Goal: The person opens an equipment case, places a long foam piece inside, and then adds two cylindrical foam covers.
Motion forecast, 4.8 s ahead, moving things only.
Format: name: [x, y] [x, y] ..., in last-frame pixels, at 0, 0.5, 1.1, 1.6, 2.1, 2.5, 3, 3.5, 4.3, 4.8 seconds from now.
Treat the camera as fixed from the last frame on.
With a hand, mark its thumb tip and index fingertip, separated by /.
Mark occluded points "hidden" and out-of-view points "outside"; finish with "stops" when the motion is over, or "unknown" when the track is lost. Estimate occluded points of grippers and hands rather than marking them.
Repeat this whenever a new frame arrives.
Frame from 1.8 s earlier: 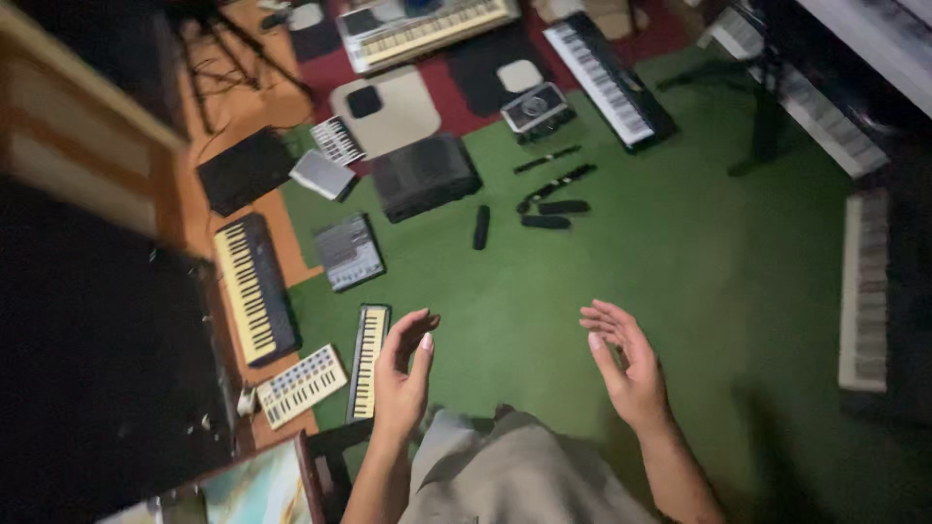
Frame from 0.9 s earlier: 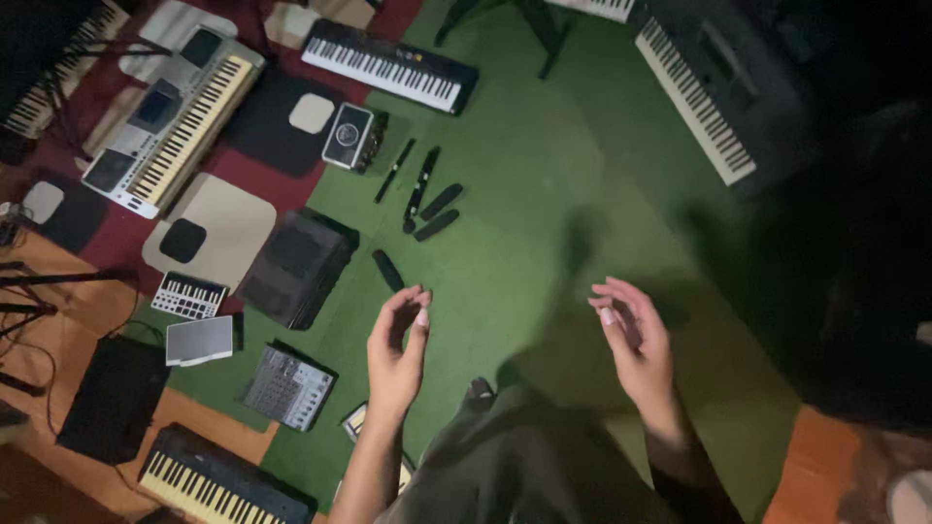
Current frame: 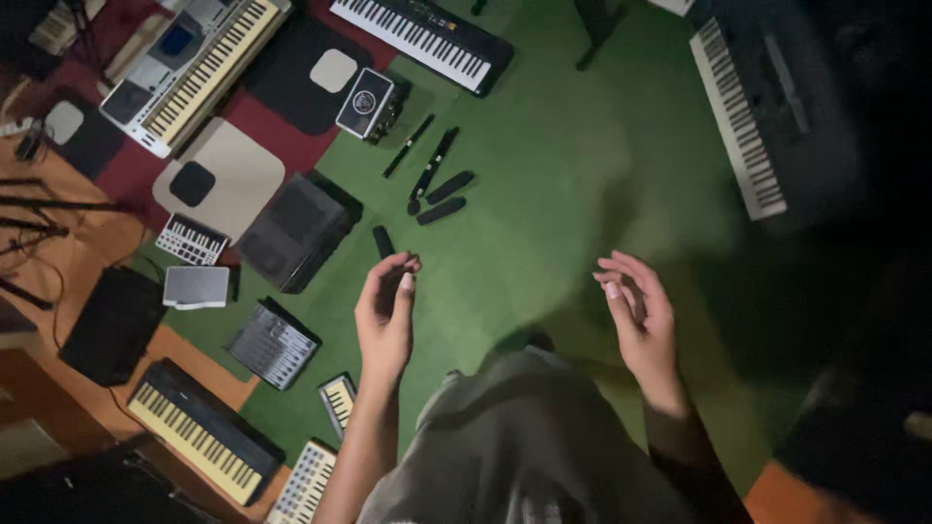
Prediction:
black cylindrical foam cover: [441, 210] [441, 210] [441, 210] [441, 210] [441, 210] [441, 210] [441, 210] [441, 210] [441, 210] [464, 164]
black cylindrical foam cover: [450, 186] [450, 186] [450, 186] [450, 186] [450, 186] [450, 186] [450, 186] [450, 186] [450, 186] [473, 129]
left hand: [409, 281]/[407, 260] [446, 250]/[438, 230] [449, 181]/[446, 166] [439, 133]/[435, 118] [441, 63]/[433, 56] [447, 43]/[435, 38] [420, 60]/[413, 58] [432, 122]/[430, 123] [460, 163]/[452, 154] [463, 164]/[460, 154]
right hand: [611, 288]/[614, 257] [647, 217]/[646, 188] [626, 165]/[626, 135] [589, 98]/[586, 73] [558, 3]/outside outside [524, 12]/[519, 1] [516, 89]/[514, 85] [501, 116]/[499, 107] [496, 128]/[488, 114]

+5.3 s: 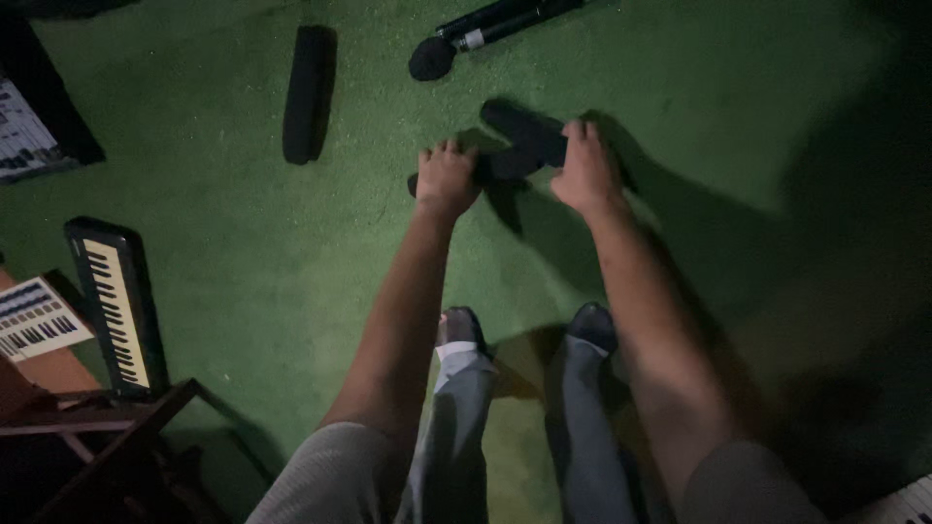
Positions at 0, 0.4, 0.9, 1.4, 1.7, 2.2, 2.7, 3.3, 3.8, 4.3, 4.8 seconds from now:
black cylindrical foam cover: [475, 169] [484, 165] [457, 173] [406, 216] [377, 296] [332, 393] [335, 387] [175, 462] outside outside outside
black cylindrical foam cover: [542, 138] [537, 116] [545, 111] [601, 162] [690, 249] [703, 402] [622, 342] [273, 407] outside outside outside
left hand: [473, 181]/[471, 146] [486, 192]/[467, 151] [460, 197]/[435, 171] outside/[288, 390] unknown
right hand: [559, 172]/[569, 122] [540, 153]/[566, 116] [542, 159]/[580, 121] outside/[662, 428] unknown

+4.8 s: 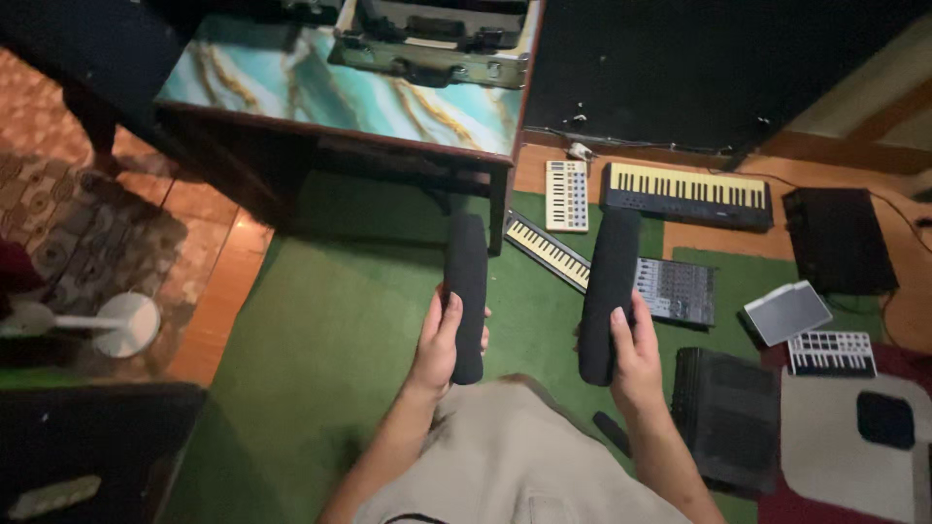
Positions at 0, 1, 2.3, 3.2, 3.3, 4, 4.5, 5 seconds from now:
black cylindrical foam cover: [466, 298] [384, 153] [327, 45] outside outside outside outside [344, 3]
black cylindrical foam cover: [609, 297] [491, 152] [436, 52] [426, 13] [427, 10] [441, 1] outside [438, 17]
left hand: [454, 296]/[468, 283] [381, 150]/[391, 152] [316, 39]/[332, 36] outside outside outside [334, 10]/outside [340, 11]/outside
right hand: [619, 315]/[621, 287] [495, 155]/[496, 141] [436, 57]/[446, 44] [424, 15]/[435, 5] [425, 12]/[437, 3] [435, 4]/outside [439, 7]/outside [457, 35]/outside

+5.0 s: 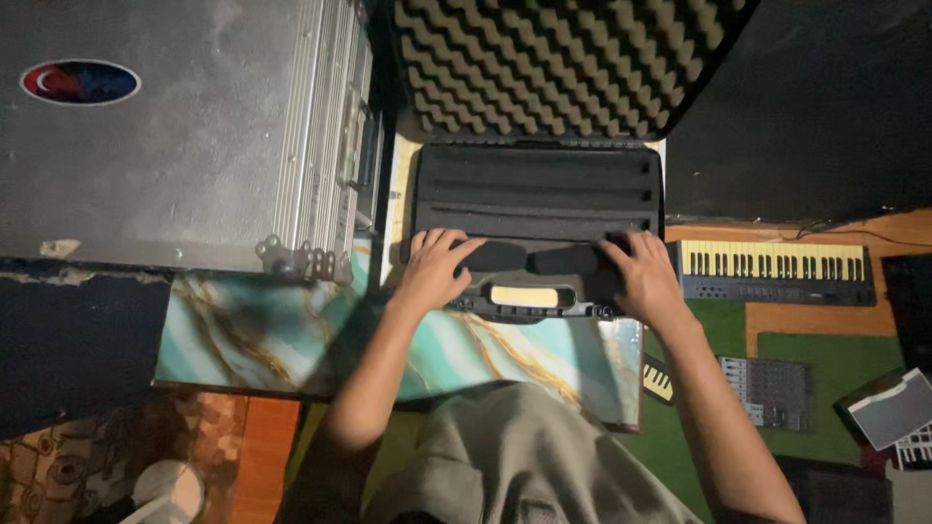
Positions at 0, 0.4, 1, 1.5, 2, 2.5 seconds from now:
black cylindrical foam cover: [590, 259] [586, 254] [582, 254] [581, 246] [576, 246] [564, 247]
left hand: [465, 272]/[480, 241] [467, 274]/[485, 246] [478, 273]/[483, 235] [484, 269]/[474, 225] [495, 270]/[484, 226] [445, 233]/[445, 206]
right hand: [620, 291]/[602, 242] [614, 283]/[594, 241] [578, 269]/[572, 238] [571, 259]/[576, 226] [539, 274]/[544, 232] [588, 249]/[593, 210]

